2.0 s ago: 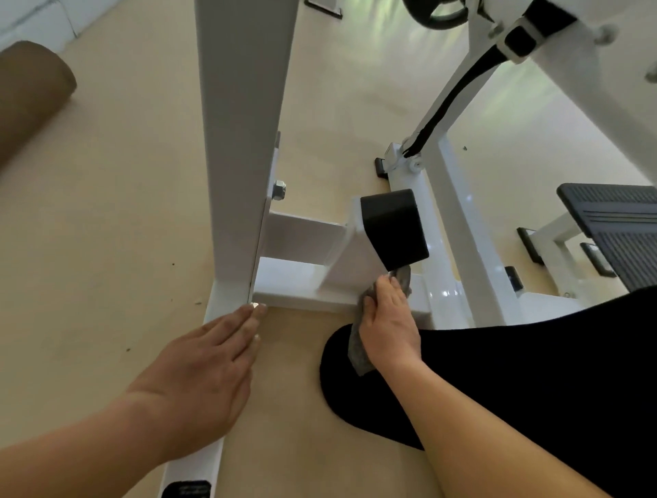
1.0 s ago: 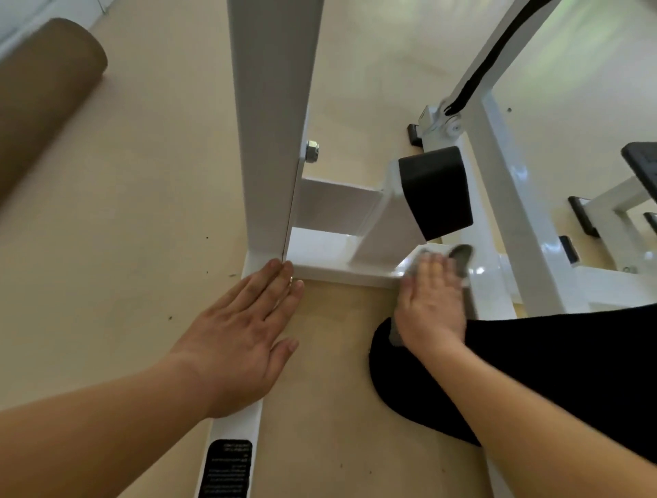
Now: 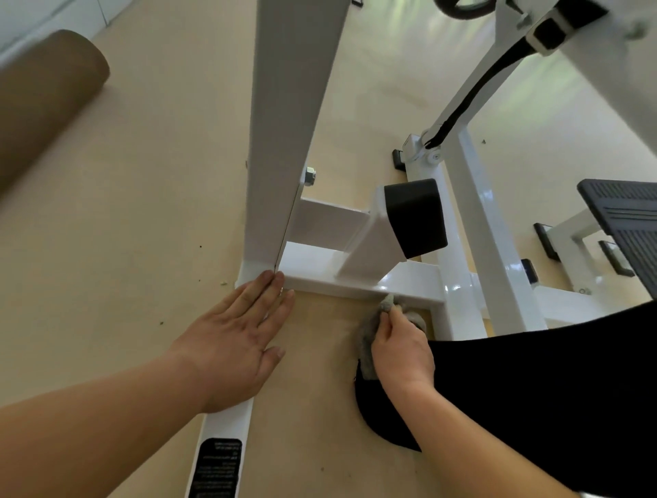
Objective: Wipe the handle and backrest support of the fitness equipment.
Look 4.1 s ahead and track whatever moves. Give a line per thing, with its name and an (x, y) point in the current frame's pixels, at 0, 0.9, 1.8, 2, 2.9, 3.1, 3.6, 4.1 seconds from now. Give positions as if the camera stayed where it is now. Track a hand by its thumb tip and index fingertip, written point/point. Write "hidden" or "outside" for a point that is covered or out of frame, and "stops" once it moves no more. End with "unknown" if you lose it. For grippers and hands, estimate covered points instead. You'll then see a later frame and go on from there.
grey cleaning cloth: (380, 329) (317, 313) (275, 363) (265, 426) outside (250, 429) (292, 405) (372, 336)
left hand: (284, 341)/(289, 284) (269, 327)/(252, 271) (243, 349)/(245, 293) (215, 397)/(218, 329) outside/(187, 419) (191, 479)/(187, 394) (279, 326)/(266, 271) (297, 338)/(283, 287)
right hand: (389, 314)/(379, 325) (319, 326)/(340, 290) (268, 328)/(263, 319) (240, 377)/(247, 355) outside (234, 425)/(240, 393) (308, 354)/(302, 344) (397, 323)/(387, 317)

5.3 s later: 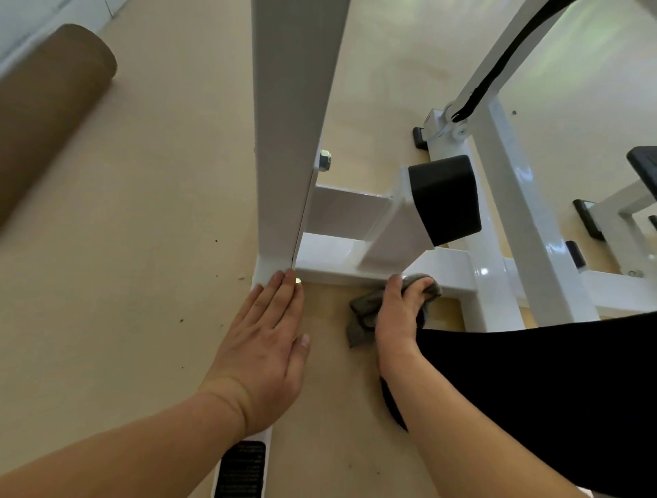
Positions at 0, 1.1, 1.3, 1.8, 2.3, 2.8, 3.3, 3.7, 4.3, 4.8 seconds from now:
grey cleaning cloth: (378, 306) (315, 376) (354, 377) (379, 375) (452, 380) (486, 381) (486, 361) (490, 407) (484, 393) (485, 403)
black padded belt: (549, 400) (549, 400) (549, 400) outside outside outside outside outside outside outside
left hand: (306, 333)/(299, 276) (298, 332)/(294, 272) (356, 368)/(366, 295) (392, 315)/(392, 317) (450, 343)/(434, 313) (493, 335)/(491, 328) (506, 324)/(478, 293) (508, 351)/(478, 317) (495, 345)/(471, 315) (495, 365)/(475, 325)
right hand: (399, 277)/(423, 276) (320, 327)/(316, 324) (339, 343)/(344, 327) (456, 388)/(461, 346) (530, 366)/(527, 332) (556, 363)/(593, 317) (562, 361)/(575, 339) (565, 396)/(593, 364) (570, 412)/(619, 391) (619, 429)/(613, 391)

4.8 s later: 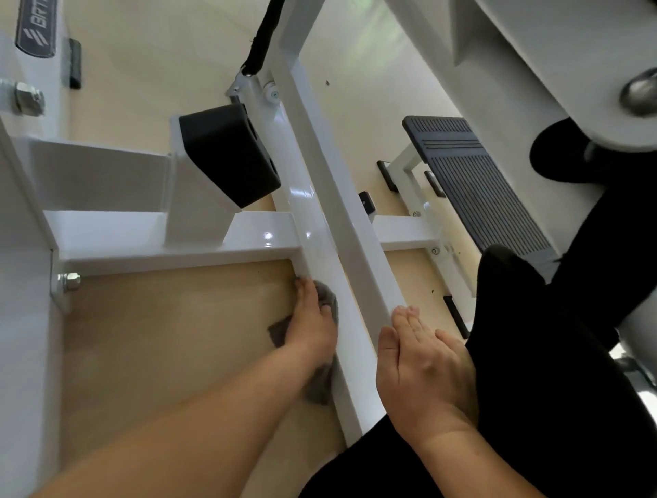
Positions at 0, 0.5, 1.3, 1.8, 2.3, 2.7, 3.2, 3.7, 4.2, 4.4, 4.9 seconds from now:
grey cleaning cloth: (318, 344) (355, 300) (365, 318) (341, 272) (356, 297) (357, 356) (284, 422) (276, 447) (266, 400) (282, 399) (306, 406)
black padded belt: (508, 421) (507, 414) (505, 426) (505, 429) (506, 413) (501, 428) (447, 416) (430, 394) (378, 280) (384, 301) (381, 307)
left hand: (322, 308)/(304, 278) (353, 261)/(343, 237) (392, 264)/(356, 244) (360, 236)/(329, 204) (381, 258)/(342, 209) (365, 326)/(372, 292) (307, 377)/(334, 362) (296, 397)/(323, 393) (288, 354)/(298, 337) (314, 362)/(313, 325) (322, 371)/(335, 358)
right hand: (387, 329)/(393, 302) (413, 305)/(399, 326) (398, 321)/(394, 297) (368, 339)/(398, 298) (344, 360)/(400, 297) (370, 374)/(396, 301) (327, 386)/(327, 331) (362, 474)/(377, 406) (328, 317)/(328, 265) (337, 389)/(332, 345) (372, 407)/(403, 346)

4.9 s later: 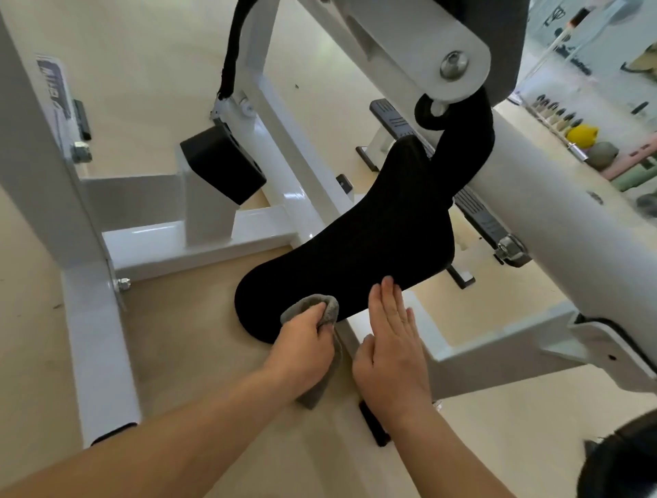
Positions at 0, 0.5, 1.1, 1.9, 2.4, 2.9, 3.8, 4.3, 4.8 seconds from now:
grey cleaning cloth: (320, 347) (338, 388) (357, 388) (349, 368) (385, 334) (390, 369) (392, 316) (372, 289) (350, 254)
black padded belt: (364, 252) (364, 252) (364, 252) (364, 252) (364, 252) (364, 252) (333, 227) (309, 198) (314, 196)
left hand: (327, 319)/(336, 308) (346, 352)/(345, 340) (380, 366)/(356, 339) (379, 356)/(359, 327) (425, 335)/(411, 303) (373, 341)/(393, 326) (354, 269)/(350, 235) (280, 272)/(314, 234) (269, 276)/(304, 238)
right hand: (368, 333)/(381, 281) (391, 426)/(396, 392) (379, 474)/(414, 443) (390, 461)/(409, 450) (431, 407)/(427, 400) (398, 370)/(401, 354) (402, 308)/(408, 309) (384, 287)/(378, 263) (352, 261)/(354, 226)

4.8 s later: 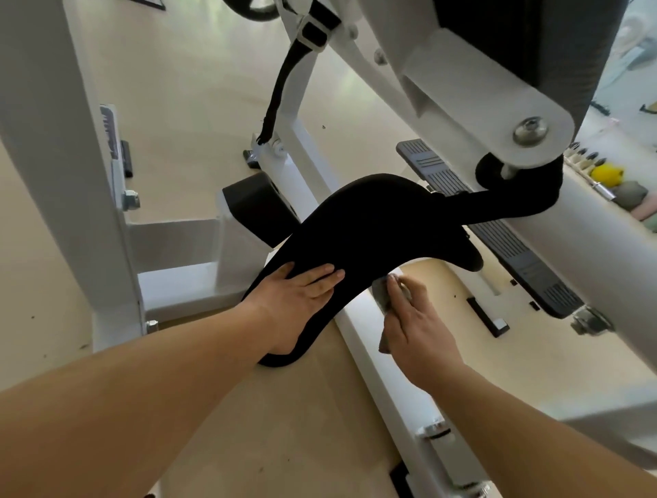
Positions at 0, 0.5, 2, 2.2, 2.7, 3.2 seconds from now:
grey cleaning cloth: (386, 304) (377, 309) (411, 359) (390, 320) (390, 317) (410, 407)
black padded belt: (349, 241) (347, 240) (338, 243) (341, 241) (338, 244) (350, 269)
left hand: (299, 322)/(336, 283) (303, 324)/(335, 284) (304, 347)/(323, 296) (307, 348)/(323, 297) (312, 356)/(320, 303) (401, 399)/(403, 383)
right hand: (389, 312)/(391, 273) (385, 327)/(377, 294) (390, 367)/(405, 329) (377, 335)/(388, 296) (379, 337)/(390, 292) (420, 449)/(419, 383)

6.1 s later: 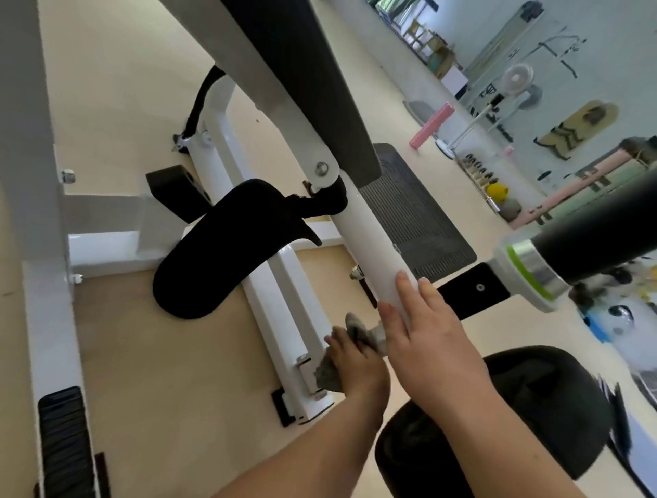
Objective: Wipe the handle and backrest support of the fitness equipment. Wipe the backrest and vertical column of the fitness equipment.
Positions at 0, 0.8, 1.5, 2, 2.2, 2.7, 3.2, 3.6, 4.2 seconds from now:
grey cleaning cloth: (341, 354) (363, 229) (417, 303) (410, 297) (447, 341) (453, 213) (526, 184) outside hidden
left hand: (351, 333)/(330, 330) (368, 237)/(357, 211) (446, 331)/(456, 295) (415, 307)/(436, 277) (437, 360)/(472, 342) (436, 210)/(422, 208) (532, 158)/(526, 170) outside unknown
right hand: (382, 301)/(401, 263) (396, 311)/(399, 263) (502, 332)/(492, 314) (535, 343)/(498, 320) (526, 336)/(498, 311) (608, 219)/(574, 222) (550, 192)/(513, 230) outside unknown

